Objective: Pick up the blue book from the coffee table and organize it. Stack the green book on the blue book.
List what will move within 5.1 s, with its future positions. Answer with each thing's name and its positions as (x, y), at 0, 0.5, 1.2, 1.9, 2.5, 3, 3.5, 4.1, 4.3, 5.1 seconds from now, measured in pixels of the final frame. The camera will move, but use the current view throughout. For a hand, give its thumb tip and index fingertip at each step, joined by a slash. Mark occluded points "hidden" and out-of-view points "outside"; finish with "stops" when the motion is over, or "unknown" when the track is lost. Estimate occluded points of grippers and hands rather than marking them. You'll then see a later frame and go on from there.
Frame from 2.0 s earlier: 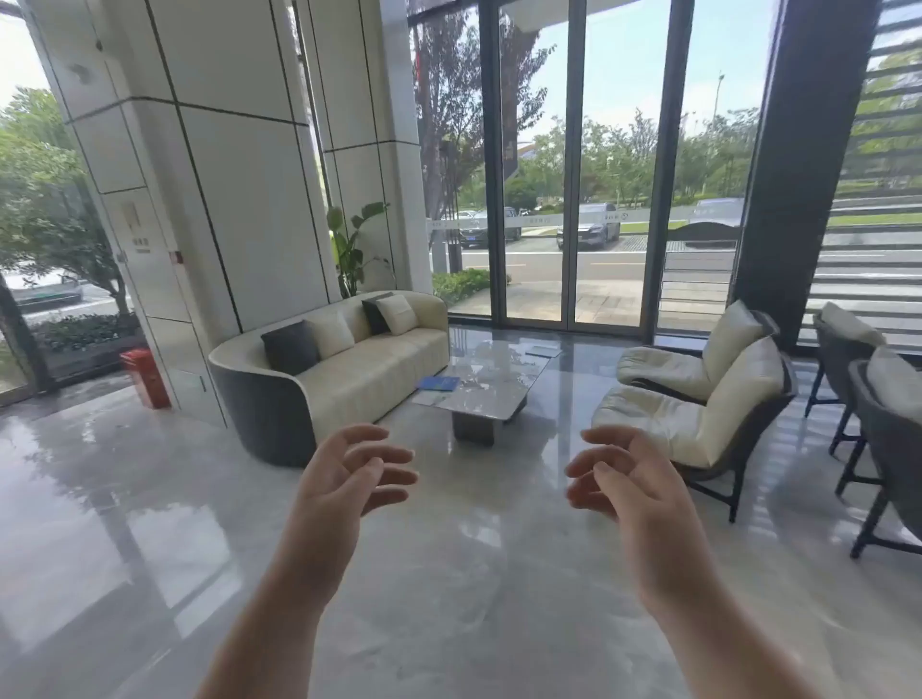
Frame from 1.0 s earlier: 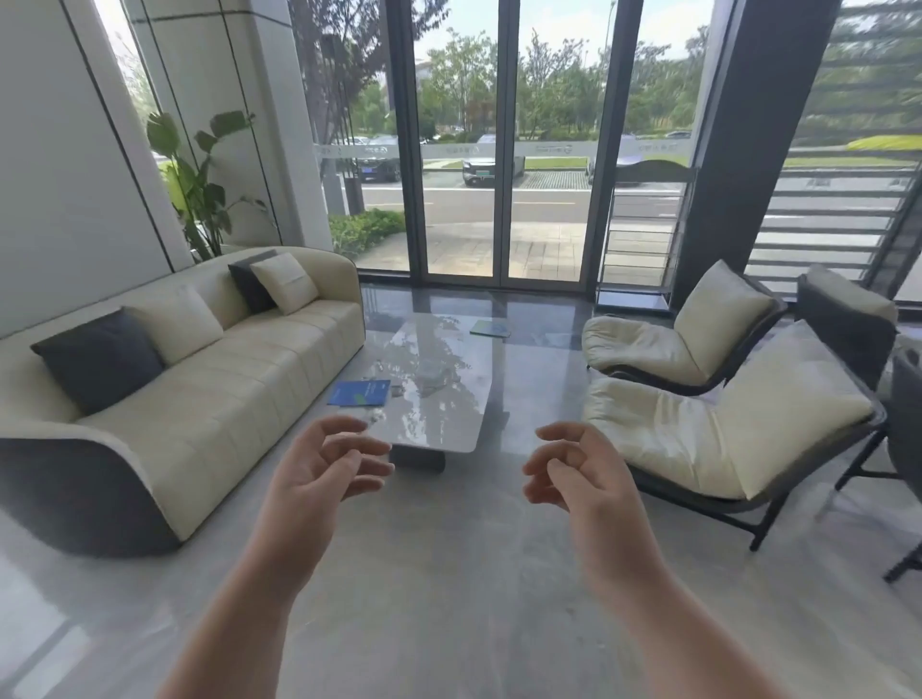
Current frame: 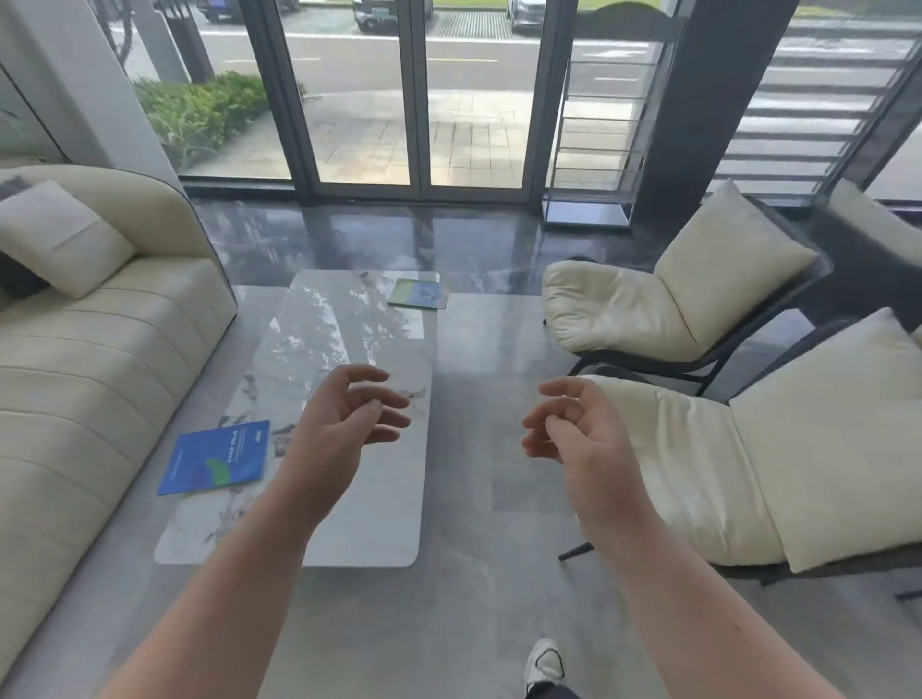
blue book: (216, 457) (216, 457) (216, 457) (216, 457) (231, 443) (338, 415) (414, 376) (399, 375) (393, 364) (393, 364)
left hand: (366, 411)/(385, 385) (390, 274)/(395, 257) (251, 288)/(245, 272) (252, 439)/(238, 435) (269, 472)/(261, 474) (305, 413)/(299, 419) (404, 393)/(407, 395) (393, 380)/(385, 388) (395, 317)/(394, 313) (403, 313)/(406, 314)
right hand: (555, 428)/(540, 396) (496, 246)/(480, 231) (318, 222)/(300, 220) (266, 395)/(253, 401) (261, 414)/(255, 418) (309, 383)/(311, 387) (405, 353)/(399, 361) (393, 327)/(391, 330) (404, 290)/(402, 293) (419, 291)/(418, 292)

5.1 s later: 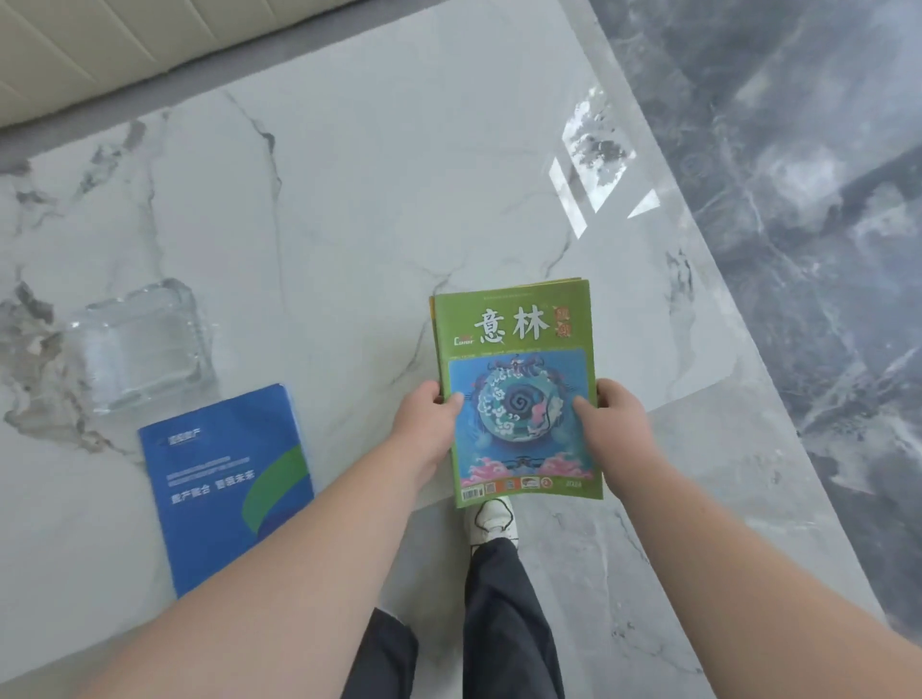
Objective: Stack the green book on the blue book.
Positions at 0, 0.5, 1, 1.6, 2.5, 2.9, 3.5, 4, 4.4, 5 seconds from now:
blue book: (228, 483) (228, 483) (194, 417) outside hidden hidden hidden hidden hidden hidden
green book: (517, 392) (247, 513) (267, 510) outside hidden hidden hidden hidden hidden hidden
left hand: (458, 397)/(465, 403) (158, 533)/(142, 534) (172, 537)/(149, 553) outside unknown
right hand: (577, 402)/(568, 403) (270, 507)/(265, 508) (272, 526)/(307, 515) outside unknown

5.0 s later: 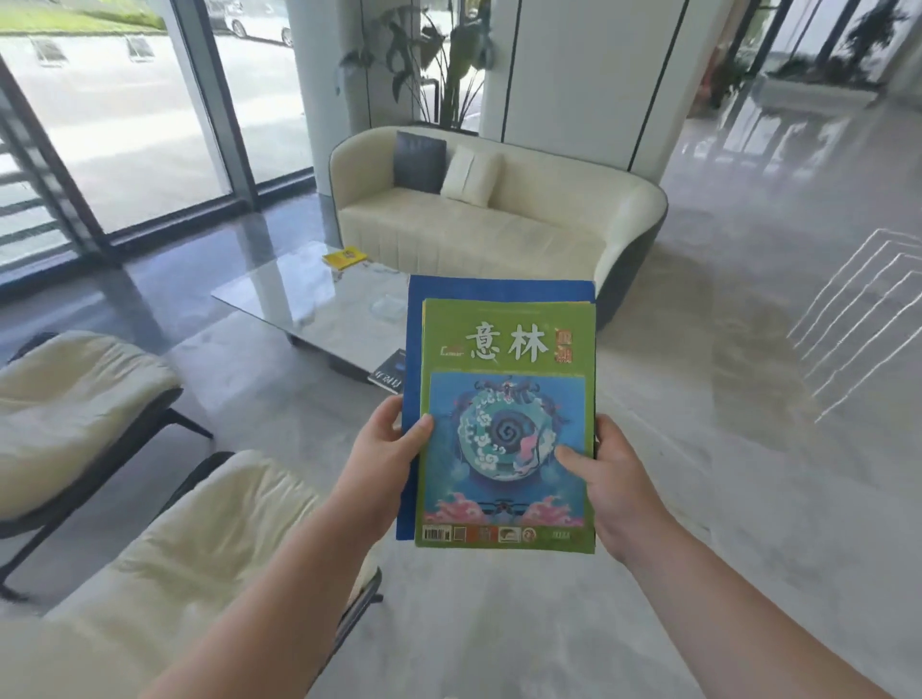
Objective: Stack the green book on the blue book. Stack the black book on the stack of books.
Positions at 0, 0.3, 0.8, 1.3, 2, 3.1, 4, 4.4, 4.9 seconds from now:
blue book: (501, 288) (419, 241) (258, 230) (188, 195) (263, 191) (339, 317) stops
green book: (506, 424) (450, 315) (326, 256) (232, 213) (245, 196) (335, 296) stops
black book: (392, 372) (392, 372) (392, 372) (392, 372) (392, 372) (392, 372) (369, 322) (325, 287) (323, 300)
left hand: (431, 414)/(435, 405) (401, 311)/(400, 309) (296, 272)/(293, 271) (197, 220)/(195, 221) (219, 186)/(221, 188) (322, 310)/(327, 312) (370, 325)/(368, 324) (323, 289)/(335, 289) (308, 311)/(311, 313)
right hand: (553, 446)/(557, 424) (483, 317)/(483, 300) (352, 259)/(347, 248) (257, 219)/(252, 212) (268, 201)/(267, 197) (374, 330)/(374, 332) (377, 325)/(380, 325) (331, 290)/(331, 290) (326, 310)/(332, 318)

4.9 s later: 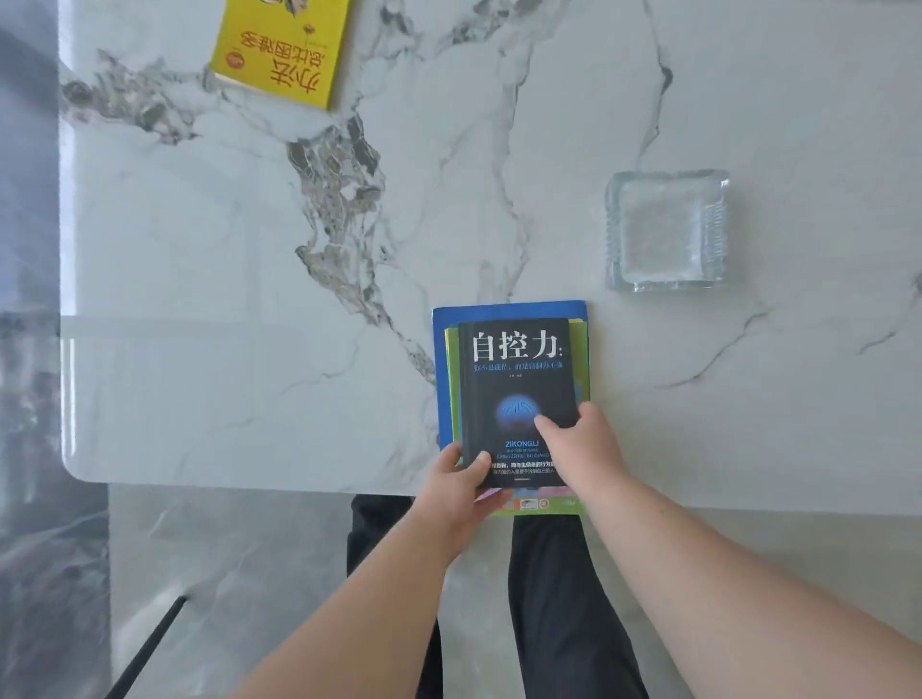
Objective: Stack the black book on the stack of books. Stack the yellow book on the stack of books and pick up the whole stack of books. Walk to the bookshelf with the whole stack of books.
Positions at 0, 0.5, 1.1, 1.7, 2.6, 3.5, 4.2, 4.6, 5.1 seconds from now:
green book: (581, 372) (581, 372) (581, 372) (581, 372) (581, 372) (555, 535) hidden hidden hidden
black book: (517, 404) (507, 416) (469, 394) (420, 367) hidden (539, 509) hidden hidden hidden
yellow book: (281, 39) (281, 39) (281, 39) (298, 123) (513, 423) (524, 419) hidden hidden hidden
left hand: (490, 456)/(494, 448) (465, 437)/(434, 450) (186, 73)/(179, 2) (202, 137)/(217, 110) (476, 418)/(478, 420) (499, 425)/(467, 421) unknown
right hand: (539, 416)/(558, 415) (550, 423)/(572, 436) (310, 95)/(328, 71) (326, 150)/(315, 133) (545, 441)/(550, 432) (561, 435)/(583, 418) unknown

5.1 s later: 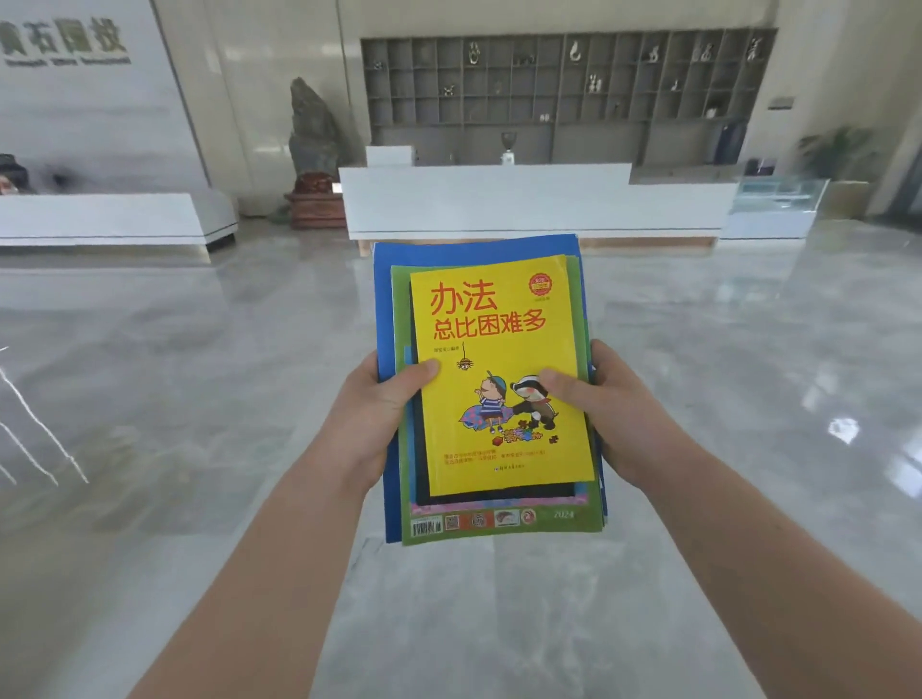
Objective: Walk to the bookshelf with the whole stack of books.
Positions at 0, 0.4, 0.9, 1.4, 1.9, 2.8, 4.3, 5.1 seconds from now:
blue book: (475, 249) (563, 177) (695, 156) (713, 137) (751, 132) (803, 114) (890, 118) (901, 118)
green book: (503, 520) (540, 256) (650, 201) (682, 169) (717, 160) (781, 137) (873, 138) (888, 131)
black book: (497, 493) (545, 310) (660, 254) (688, 209) (727, 193) (787, 160) (878, 152) (886, 146)
yellow book: (501, 375) (561, 246) (680, 201) (702, 170) (739, 158) (795, 134) (886, 132) (895, 130)
left hand: (435, 361)/(432, 345) (527, 235)/(530, 229) (658, 197)/(663, 195) (687, 167)/(691, 164) (728, 158)/(733, 157) (787, 134)/(790, 132) (878, 131)/(880, 130) (888, 128)/(889, 128)
right hand: (542, 364)/(547, 351) (597, 245)/(595, 241) (709, 208)/(711, 203) (724, 172)/(725, 170) (757, 159)/(761, 157) (810, 135)/(812, 132) (897, 132)/(899, 130) (904, 130)/(905, 130)

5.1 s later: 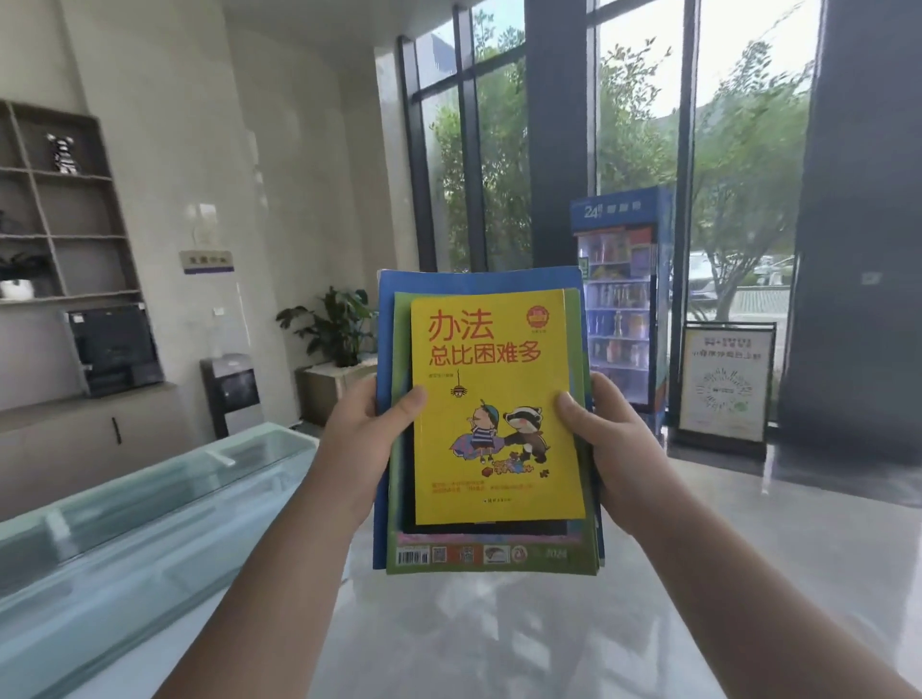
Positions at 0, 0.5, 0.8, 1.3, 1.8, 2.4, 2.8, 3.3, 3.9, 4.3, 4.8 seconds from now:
blue book: (480, 280) (479, 302) (450, 305) (435, 296) (397, 292) (331, 289) (281, 288) (210, 295) (113, 305) (29, 317) outside
green book: (493, 555) (495, 394) (463, 372) (444, 343) (412, 329) (346, 323) (298, 322) (232, 330) (141, 340) (70, 353) outside
black book: (486, 527) (492, 388) (461, 367) (443, 339) (409, 327) (344, 321) (295, 319) (228, 327) (138, 338) (65, 351) outside
yellow book: (496, 406) (488, 348) (457, 339) (441, 320) (403, 310) (338, 306) (287, 305) (217, 312) (123, 323) (44, 336) outside
left hand: (424, 388)/(425, 371) (461, 343)/(461, 338) (440, 333)/(439, 332) (426, 316)/(426, 315) (393, 309)/(392, 308) (330, 304)/(325, 303) (281, 303)/(279, 302) (214, 310)/(209, 310) (120, 322)/(115, 321) (45, 333)/(36, 335) outside
right hand: (555, 392)/(549, 378) (512, 339)/(510, 337) (474, 334)/(472, 333) (452, 315)/(451, 315) (412, 307)/(410, 306) (346, 303)/(343, 303) (293, 303)/(289, 302) (222, 311)/(218, 309) (126, 322)/(123, 320) (44, 335)/(40, 333) outside

